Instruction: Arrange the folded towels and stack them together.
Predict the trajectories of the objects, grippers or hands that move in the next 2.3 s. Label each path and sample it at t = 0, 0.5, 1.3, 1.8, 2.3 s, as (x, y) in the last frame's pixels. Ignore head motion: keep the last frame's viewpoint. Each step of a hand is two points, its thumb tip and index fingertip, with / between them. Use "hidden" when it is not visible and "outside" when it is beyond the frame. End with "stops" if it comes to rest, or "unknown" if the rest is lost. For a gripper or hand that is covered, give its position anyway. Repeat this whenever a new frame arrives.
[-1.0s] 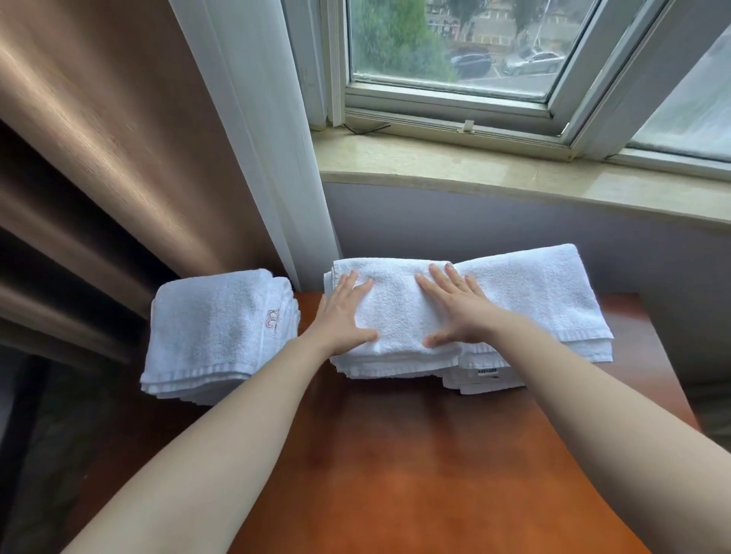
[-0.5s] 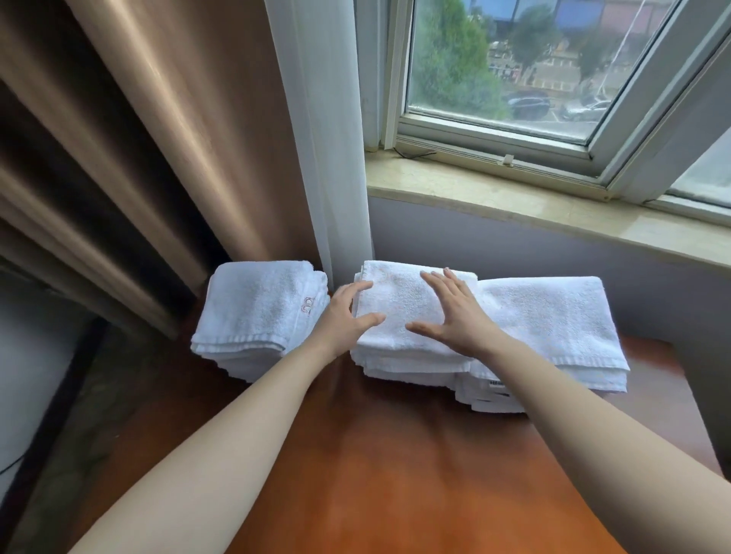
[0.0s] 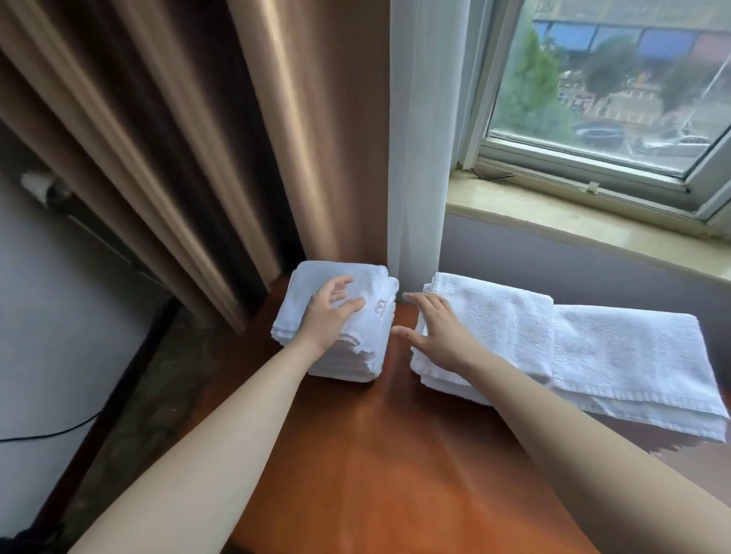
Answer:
stack of small folded white towels: (336, 312) (331, 306) (350, 313) (352, 315) (361, 315)
left hand: (364, 297)/(356, 279) (306, 288)/(289, 272) (321, 303)/(326, 322) (324, 304)/(318, 304) (333, 299)/(328, 315)
right hand: (393, 327)/(405, 294) (344, 307)/(369, 281) (370, 305)/(375, 307) (378, 314)/(405, 302) (411, 310)/(455, 295)

